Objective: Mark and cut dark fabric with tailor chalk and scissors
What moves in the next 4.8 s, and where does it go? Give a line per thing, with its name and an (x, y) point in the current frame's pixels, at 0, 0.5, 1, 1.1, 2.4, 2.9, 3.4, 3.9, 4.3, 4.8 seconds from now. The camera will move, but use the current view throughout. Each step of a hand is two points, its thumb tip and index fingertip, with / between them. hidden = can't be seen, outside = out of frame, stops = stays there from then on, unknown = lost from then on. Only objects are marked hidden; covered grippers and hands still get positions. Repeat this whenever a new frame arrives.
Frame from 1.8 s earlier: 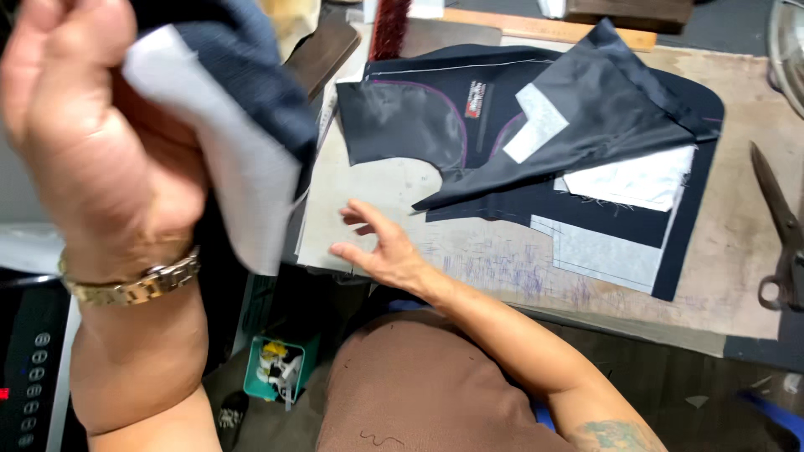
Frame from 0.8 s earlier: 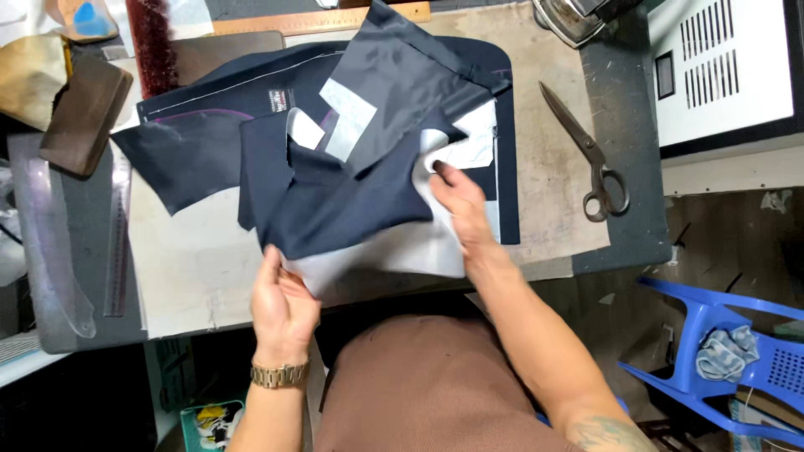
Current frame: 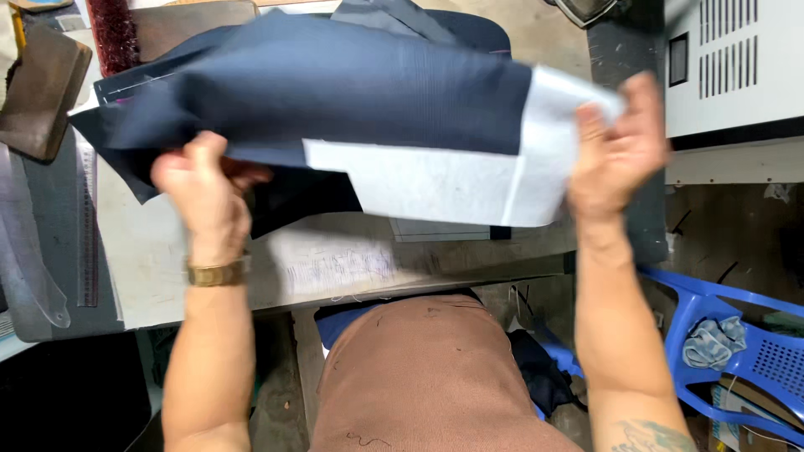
navy fabric panel with white interfacing: (364, 113) (364, 151) (371, 153) stops
left hand: (221, 146)/(210, 150) (311, 197)/(302, 209) (317, 190)/(303, 209) (317, 189)/(302, 212) (368, 200)/(369, 206) (352, 204)/(368, 200) (360, 207)/(372, 206) (366, 208)/(382, 207) stops
right hand: (584, 105)/(631, 83) (511, 185)/(539, 160) (511, 195)/(538, 174) (511, 194)/(539, 173) (512, 206)/(547, 186) (519, 183)/(551, 165) (513, 185)/(544, 162) stops

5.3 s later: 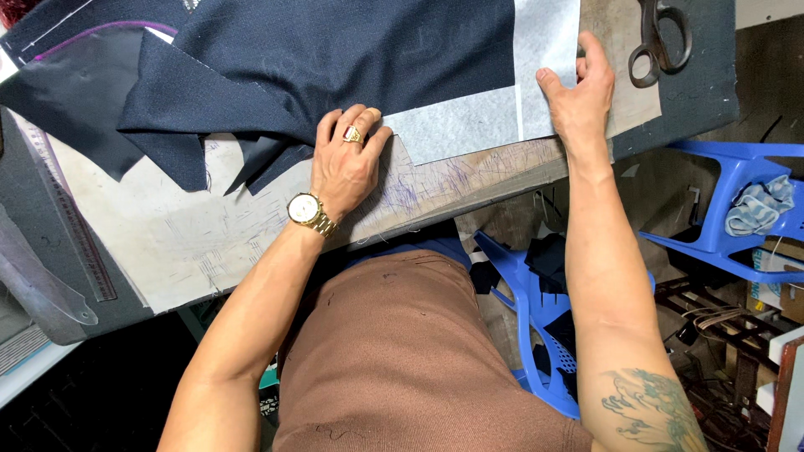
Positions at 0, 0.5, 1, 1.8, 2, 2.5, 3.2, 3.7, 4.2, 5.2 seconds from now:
left hand: (376, 142)/(390, 130) (400, 161)/(408, 149) (357, 147)/(365, 132) (362, 100)/(350, 104) (361, 102)/(351, 105) (372, 133)/(390, 128) (371, 137)/(397, 128) (371, 139)/(397, 130) (373, 142)/(402, 135) (369, 140)/(401, 136)
right hand: (539, 71)/(583, 35) (466, 96)/(477, 79) (411, 139)/(422, 117) (412, 139)/(424, 116) (412, 139)/(424, 116) (412, 138)/(422, 115) (412, 143)/(424, 115) (414, 146)/(426, 116) (414, 146)/(425, 116) (548, 46)/(582, 12)

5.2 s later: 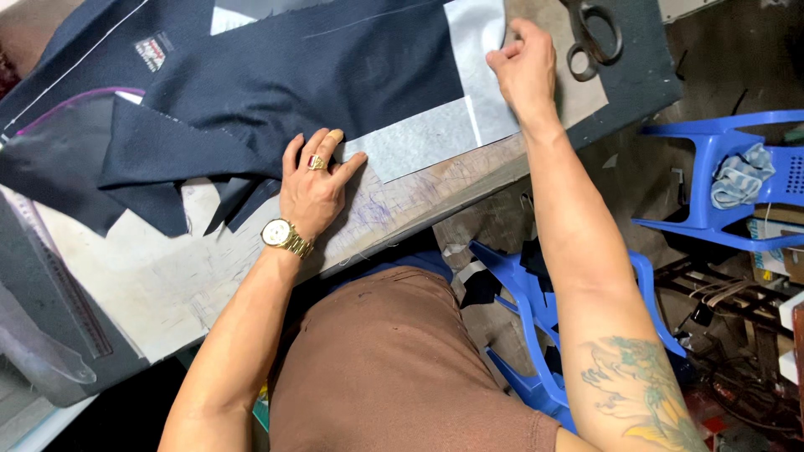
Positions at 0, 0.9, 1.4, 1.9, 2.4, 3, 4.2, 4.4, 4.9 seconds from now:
left hand: (332, 164)/(362, 155) (335, 164)/(363, 156) (334, 169)/(360, 156) (293, 150)/(303, 132) (322, 136)/(303, 108) (319, 145)/(309, 123) (296, 146)/(307, 133) (295, 142)/(306, 130) (310, 140)/(307, 126)
right hand: (489, 55)/(514, 21) (483, 45)/(498, 25) (431, 89)/(432, 78) (370, 147)/(375, 141) (370, 148)/(375, 142) (371, 148)/(375, 141) (378, 152)/(376, 151) (400, 125)/(393, 123) (510, 35)/(532, 6)

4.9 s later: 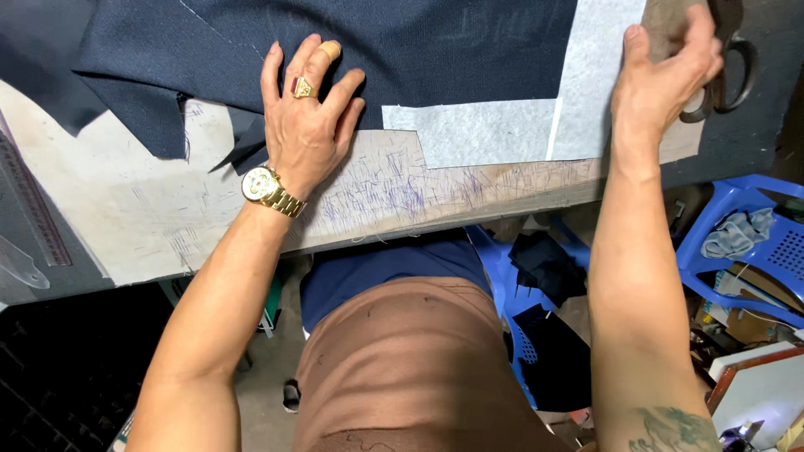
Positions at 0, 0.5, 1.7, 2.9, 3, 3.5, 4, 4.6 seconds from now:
navy fabric panel with white interfacing: (371, 40) (370, 47) (373, 60) stops
large metal tailor scissors: (726, 28) (726, 28) (726, 28) (551, 181) (472, 210) (457, 210) (465, 214) (467, 218)
left hand: (359, 94)/(360, 77) (359, 88)/(351, 89) (376, 122)/(391, 124) (339, 110)/(358, 99) (339, 110)/(360, 98) (348, 104)/(367, 96) stops
right hand: (632, 32)/(680, 8) (618, 33)/(636, 27) (488, 120)/(486, 122) (518, 244)/(517, 237) (458, 272)/(455, 263) (437, 272)/(436, 266) (441, 275)/(441, 266) (446, 279)/(447, 270)

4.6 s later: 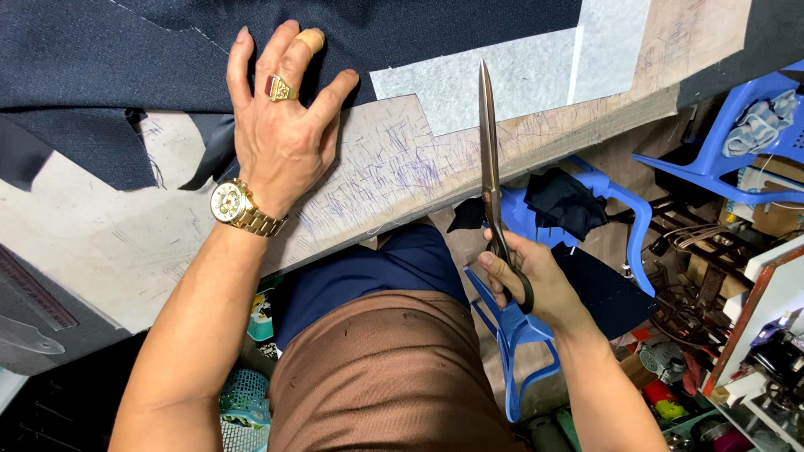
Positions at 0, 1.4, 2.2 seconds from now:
large metal tailor scissors: (490, 186) (395, 213) (392, 215)
left hand: (332, 91)/(352, 77) (338, 84)/(356, 57) (339, 87)/(358, 57)
right hand: (480, 258)/(478, 246) (408, 288)/(398, 271) (394, 287)/(392, 273)

